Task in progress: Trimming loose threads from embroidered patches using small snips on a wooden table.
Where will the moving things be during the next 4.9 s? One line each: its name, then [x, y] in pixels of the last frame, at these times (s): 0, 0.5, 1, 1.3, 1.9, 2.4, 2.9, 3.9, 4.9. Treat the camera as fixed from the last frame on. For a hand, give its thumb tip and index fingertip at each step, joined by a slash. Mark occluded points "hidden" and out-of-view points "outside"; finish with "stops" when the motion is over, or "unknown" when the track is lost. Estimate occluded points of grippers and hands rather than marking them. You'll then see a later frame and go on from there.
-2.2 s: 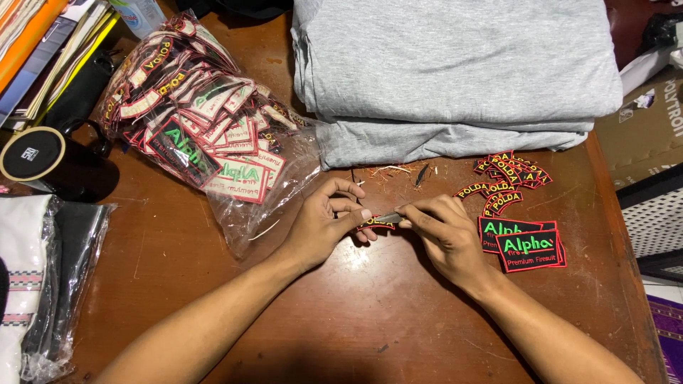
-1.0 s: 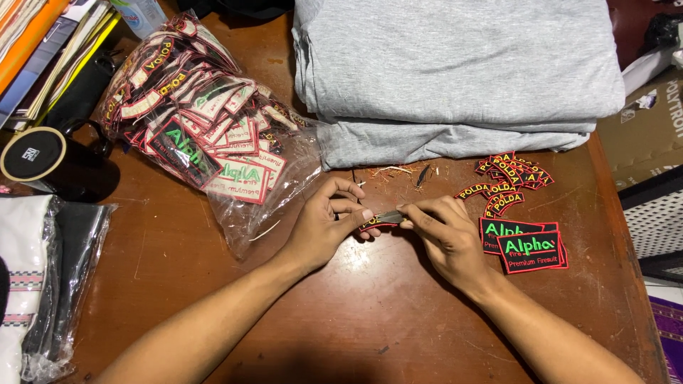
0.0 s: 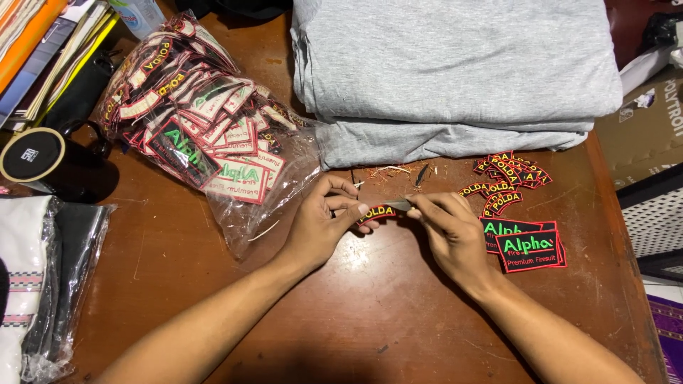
curved black and red POLDA patch: [377, 212] [377, 210] [379, 211] [378, 211] [379, 209] [374, 203] [372, 204] [409, 168] [399, 184]
small yellow-handled thread snips: [411, 206] [403, 211] [405, 212] [404, 214] [401, 215] [416, 197] [410, 209] [415, 205] [408, 239]
left hand: [365, 208]/[356, 192] [364, 206]/[355, 189] [371, 216]/[357, 182] [371, 217]/[355, 181] [376, 220]/[356, 184] [369, 210]/[369, 189] [365, 208]/[377, 199] [364, 205]/[362, 200] [370, 206]/[369, 201]
right hand: [414, 212]/[408, 199] [405, 222]/[401, 205] [404, 222]/[400, 206] [403, 224]/[400, 208] [400, 224]/[396, 209] [417, 203]/[416, 185] [412, 216]/[410, 197] [416, 211]/[412, 191] [396, 212]/[389, 195]

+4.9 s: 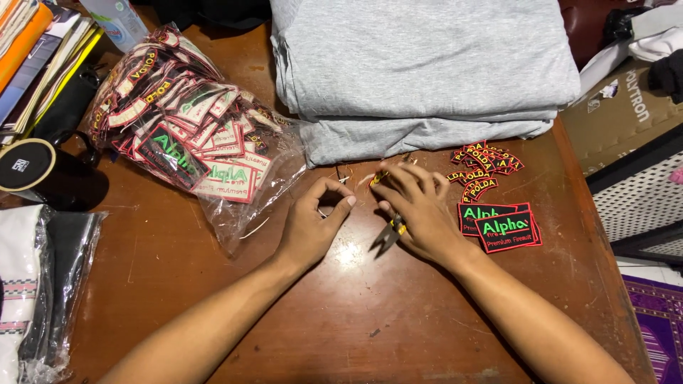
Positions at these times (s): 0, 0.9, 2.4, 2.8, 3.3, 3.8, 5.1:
curved black and red POLDA patch: [382, 177] hidden [374, 209] [379, 201] [379, 210] [378, 208] [359, 181]
small yellow-handled thread snips: [394, 229] [411, 216] [408, 234] [414, 230] [424, 211] [423, 213] [416, 210]
left hand: [355, 199]/[353, 194] [360, 218]/[359, 205] [363, 215]/[365, 212] [362, 206]/[366, 191] [361, 210]/[363, 215] [361, 209]/[362, 216] [340, 189]/[348, 196]
right hand: [381, 204]/[374, 189] [399, 191]/[397, 181] [389, 209]/[390, 210] [394, 205]/[393, 209] [405, 191]/[402, 204] [397, 200]/[404, 219] [399, 194]/[384, 187]

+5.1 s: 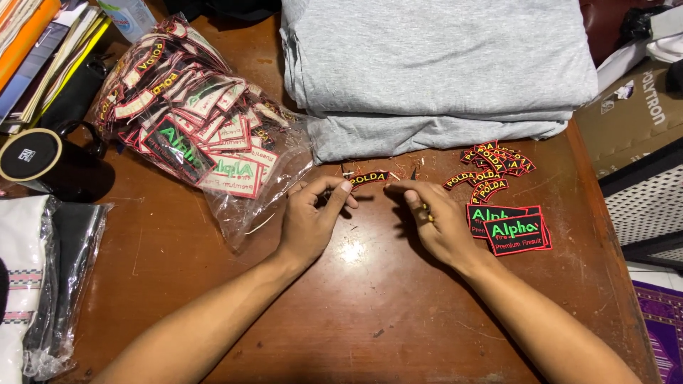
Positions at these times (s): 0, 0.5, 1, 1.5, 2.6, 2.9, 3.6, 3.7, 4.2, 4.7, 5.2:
curved black and red POLDA patch: [368, 178] [385, 207] [384, 214] [373, 194] [374, 199] stops
small yellow-handled thread snips: [425, 209] [424, 219] [420, 219] [397, 210] [394, 210] stops
left hand: [349, 185]/[356, 193] [370, 207]/[374, 213] [378, 221]/[382, 219] [367, 201]/[376, 200] [370, 204]/[377, 207] stops
right hand: [409, 192]/[393, 184] [401, 205]/[394, 210] [394, 211]/[391, 209] [386, 215]/[384, 191] [394, 215]/[385, 197] [395, 216]/[387, 197] [394, 216]/[383, 202] stops

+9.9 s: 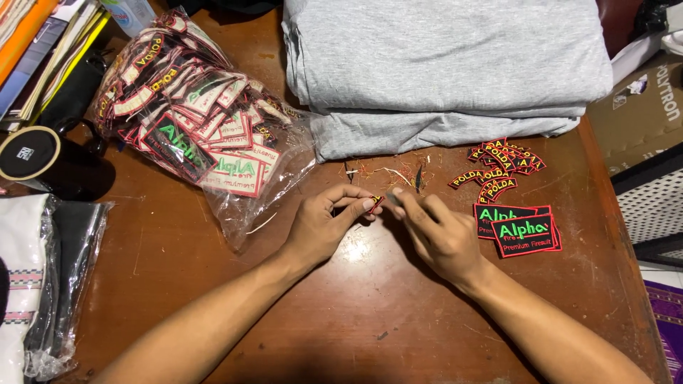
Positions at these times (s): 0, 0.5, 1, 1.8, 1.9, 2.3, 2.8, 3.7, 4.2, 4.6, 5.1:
right hand: [400, 210]/[395, 193] [398, 217]/[391, 202] [398, 217]/[390, 202] [397, 218]/[389, 205] [397, 218]/[388, 205] [397, 218]/[389, 206] [398, 209]/[389, 194] [398, 215]/[389, 200] stops

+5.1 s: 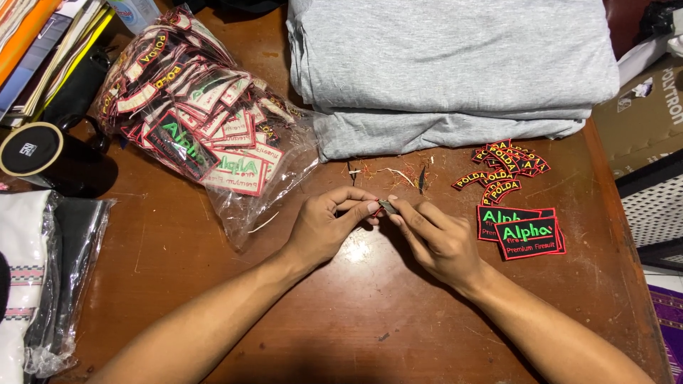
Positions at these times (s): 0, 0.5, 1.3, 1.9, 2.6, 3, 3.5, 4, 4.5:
left hand: [378, 207]/[381, 202] [377, 204]/[379, 199] [377, 208]/[381, 203] [376, 207]/[380, 202] [377, 209]/[380, 205] [377, 210]/[381, 206] [380, 209]/[383, 204] [373, 199]/[383, 191] [373, 199]/[382, 186]

